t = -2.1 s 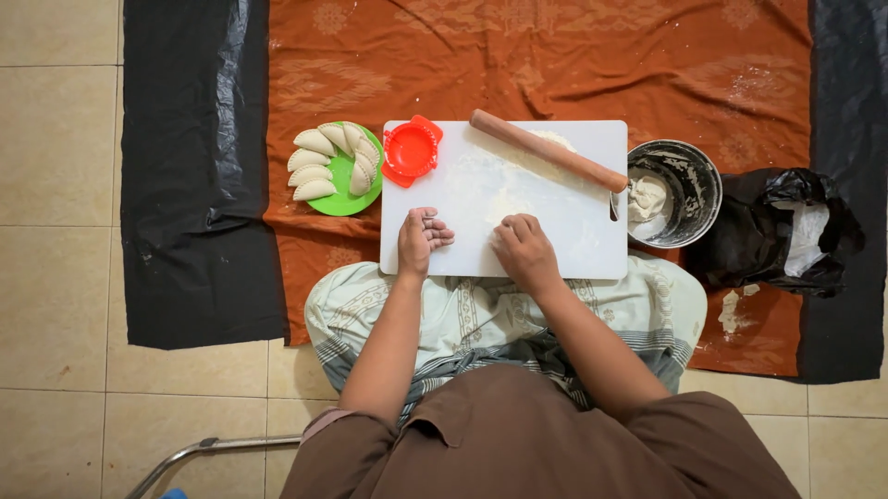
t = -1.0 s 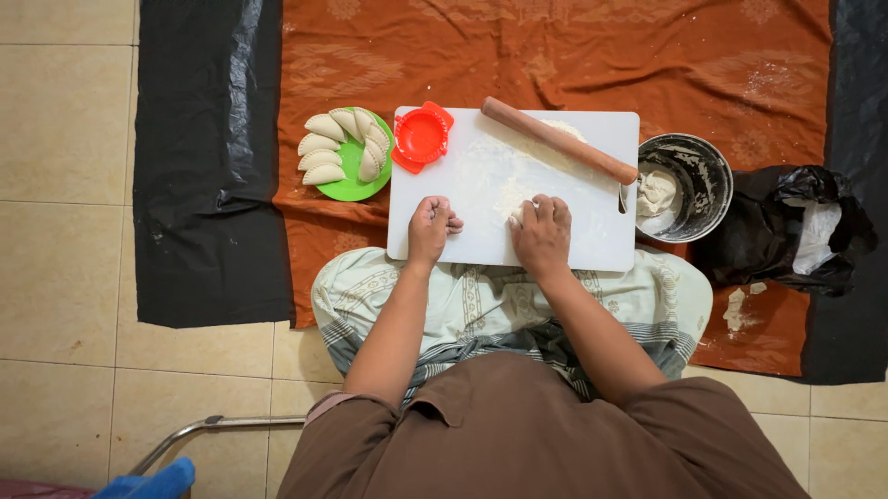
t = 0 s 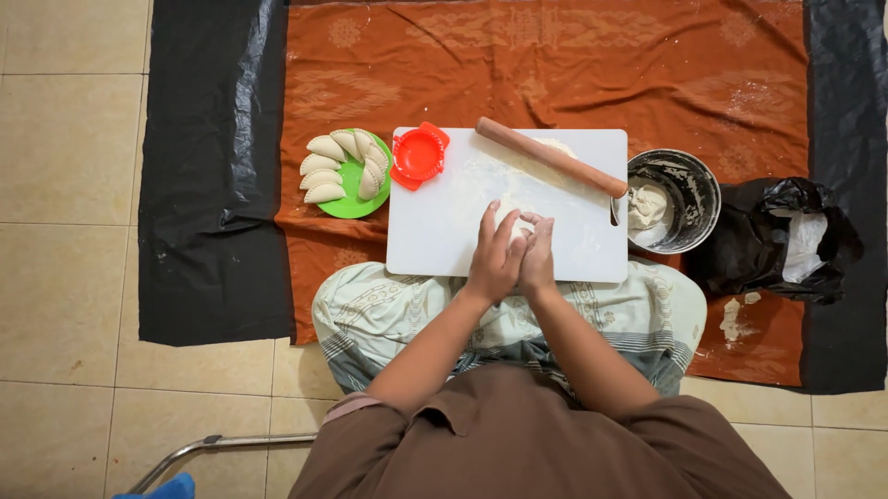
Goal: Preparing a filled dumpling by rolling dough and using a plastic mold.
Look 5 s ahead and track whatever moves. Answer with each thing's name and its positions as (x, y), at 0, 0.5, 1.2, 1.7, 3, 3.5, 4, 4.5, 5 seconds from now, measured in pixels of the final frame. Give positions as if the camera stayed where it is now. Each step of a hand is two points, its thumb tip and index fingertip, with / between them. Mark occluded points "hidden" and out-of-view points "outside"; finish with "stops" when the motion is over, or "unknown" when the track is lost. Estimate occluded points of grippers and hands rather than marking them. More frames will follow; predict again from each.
wooden rolling pin: (551, 157) (551, 157) (551, 157) (551, 157) (551, 157) (551, 157) (530, 175) (520, 211) (518, 220)
small piece of dough: (520, 230) (500, 249) (511, 260) (503, 224) (503, 224) (512, 229) stops
left hand: (520, 238)/(517, 212) (500, 241)/(514, 223) (485, 224)/(488, 227) (438, 219)/(448, 223) (457, 224)/(463, 228) (453, 218)/(452, 217) (454, 189)/(435, 162) (501, 186)/(478, 161) (499, 201)/(476, 174)
right hand: (557, 219)/(523, 216) (560, 228)/(528, 215) (507, 251)/(509, 256) (490, 220)/(503, 219) (506, 233)/(497, 220) (542, 222)/(549, 193) (572, 206)/(568, 192) (553, 203)/(558, 174) (542, 205)/(559, 187)

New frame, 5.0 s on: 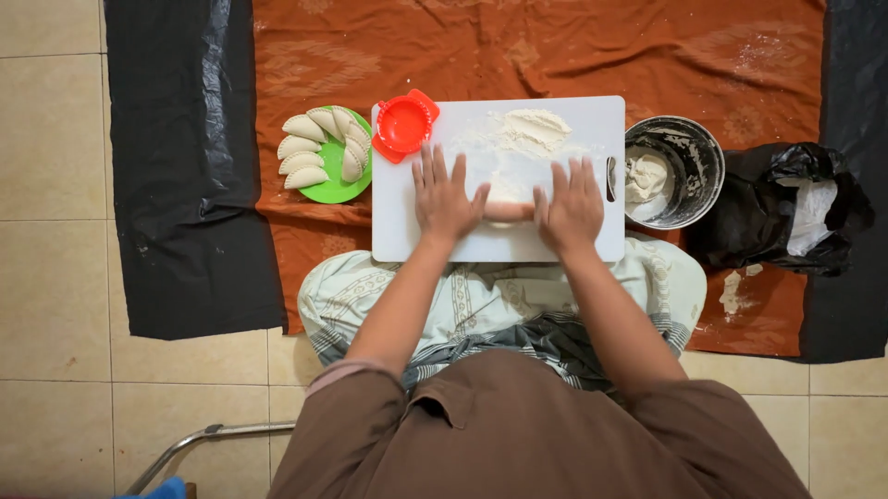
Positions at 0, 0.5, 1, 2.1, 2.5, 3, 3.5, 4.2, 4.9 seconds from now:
wooden rolling pin: (508, 211) (508, 232) (508, 206) (513, 239) (558, 184) (547, 207) (509, 193) (510, 181) (513, 185)
left hand: (489, 185)/(462, 156) (488, 225)/(466, 196) (487, 182)/(464, 152) (498, 245)/(472, 210) (511, 230)/(509, 207) (447, 205)/(433, 186) (485, 158)/(463, 129) (488, 146)/(465, 115) (496, 159)/(475, 127)
right hand: (534, 188)/(553, 166) (529, 238)/(548, 208) (525, 188)/(548, 159) (544, 246)/(539, 223) (582, 212)/(599, 191) (586, 225)/(590, 211) (531, 167)/(549, 134) (528, 152)/(553, 114) (533, 155)/(561, 117)

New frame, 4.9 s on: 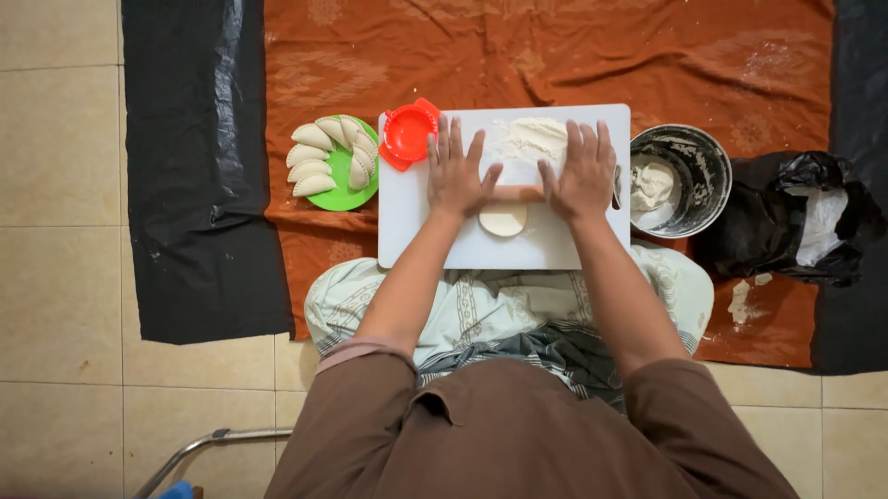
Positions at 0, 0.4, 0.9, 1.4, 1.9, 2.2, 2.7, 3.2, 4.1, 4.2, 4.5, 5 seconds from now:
wooden rolling pin: (518, 193) (515, 229) (585, 182) (596, 182) (568, 202) (520, 227) (512, 206) (514, 193) (577, 183) (577, 180) (567, 198) (552, 200)
small piece of dough: (502, 216) (503, 209) (512, 213) (496, 194) (505, 214) (507, 207) (502, 207) (506, 216) (506, 208) (508, 205) (520, 214) (491, 217)
left hand: (502, 166)/(481, 135) (500, 242)/(481, 203) (518, 234)/(523, 202) (482, 185)/(490, 181) (463, 198)/(452, 181) (501, 217)/(482, 188) (493, 177)/(469, 146) (490, 146)/(468, 120) (524, 229)/(514, 190) (524, 226)/(513, 188) (522, 205)/(514, 200) (508, 251)/(497, 228)
right hand: (538, 163)/(566, 125) (535, 247)/(549, 211) (605, 216)/(625, 200) (607, 218)/(631, 203) (588, 224)/(603, 210) (547, 241)/(544, 217) (533, 188)/(552, 156) (536, 148)/(560, 124) (601, 224)/(618, 204) (601, 225)/(619, 206) (591, 233)/(608, 214) (577, 231)/(591, 210)

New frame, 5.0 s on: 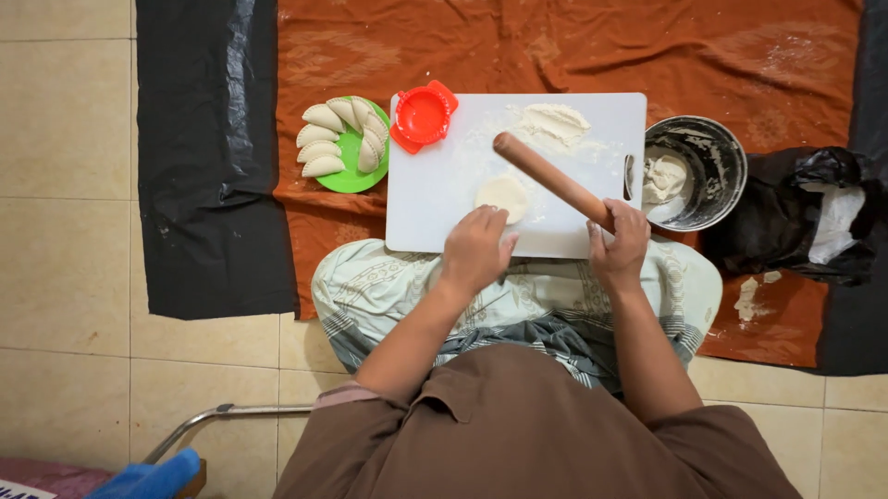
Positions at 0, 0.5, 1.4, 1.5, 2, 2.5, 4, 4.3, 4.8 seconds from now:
wooden rolling pin: (563, 187) (522, 196) (520, 178) (520, 178) (543, 202) (579, 173) (488, 187) (489, 226) (487, 193)
small piece of dough: (502, 200) (511, 198) (509, 203) (509, 200) (508, 202) (510, 198) (478, 199) stops
left hand: (516, 235)/(506, 212) (505, 166)/(483, 133) (498, 127)/(479, 102) (496, 135)/(477, 106) (434, 201)/(433, 179) (512, 192)/(493, 179) (467, 134)/(456, 111) (467, 203)/(441, 177) (459, 152)/(434, 130)
right hand: (587, 220)/(602, 200) (550, 181)/(556, 153) (549, 139)/(561, 114) (547, 147)/(560, 121) (582, 227)/(583, 203) (596, 217)/(610, 194) (525, 153)/(533, 129) (515, 232)/(528, 201) (515, 160)/(530, 137)

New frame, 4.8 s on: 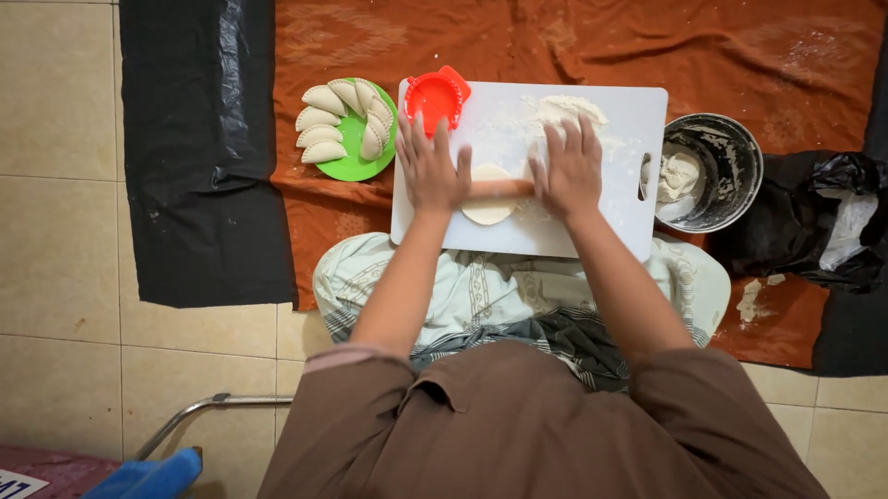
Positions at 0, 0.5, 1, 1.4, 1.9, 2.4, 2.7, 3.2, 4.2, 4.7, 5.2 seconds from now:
wooden rolling pin: (498, 189) (499, 176) (501, 217) (571, 175) (585, 174) (533, 205) (503, 186) (496, 193) (504, 208) (604, 155) (608, 161)
small piece of dough: (487, 197) (489, 200) (495, 193) (493, 192) (493, 192) (487, 183) (487, 178) (483, 171) (481, 183) (484, 179) (462, 167)
left hand: (471, 146)/(443, 120) (467, 124)/(443, 91) (471, 212)/(447, 179) (508, 217)/(485, 171) (492, 186)/(485, 186) (497, 208)/(477, 181) (482, 156)/(452, 124) (466, 169)/(437, 135) (404, 195)/(405, 172) (488, 171)/(453, 140) (469, 172)/(463, 170)
right hand: (529, 155)/(545, 129) (535, 134)/(552, 107) (535, 234)/(535, 202) (601, 215)/(616, 189) (609, 220)/(626, 196) (575, 227)/(574, 201) (529, 181)/(541, 145) (524, 191)/(536, 160) (544, 230)/(548, 204) (612, 220)/(609, 203) (596, 234)/(596, 212)

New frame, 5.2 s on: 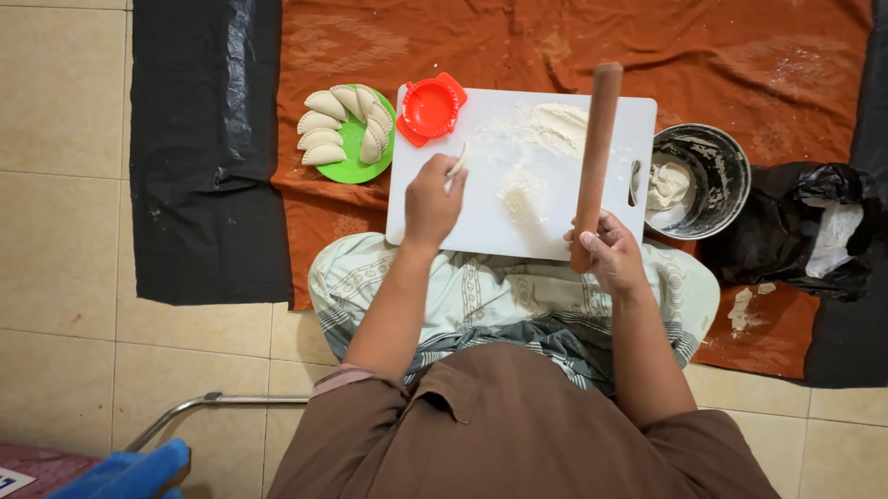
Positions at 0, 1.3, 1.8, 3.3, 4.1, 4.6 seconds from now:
wooden rolling pin: (595, 166) (485, 208) (570, 177) (478, 153) (478, 153) (513, 191)
left hand: (464, 172)/(458, 171) (453, 201)/(431, 170) (478, 183)/(450, 147) (435, 94)/(411, 67) (445, 107)/(420, 76) (426, 174)/(409, 158)
right hand: (585, 235)/(585, 216) (513, 224)/(517, 191) (590, 216)/(611, 195) (508, 111)/(520, 81) (505, 120)/(519, 87) (549, 219)/(552, 199)

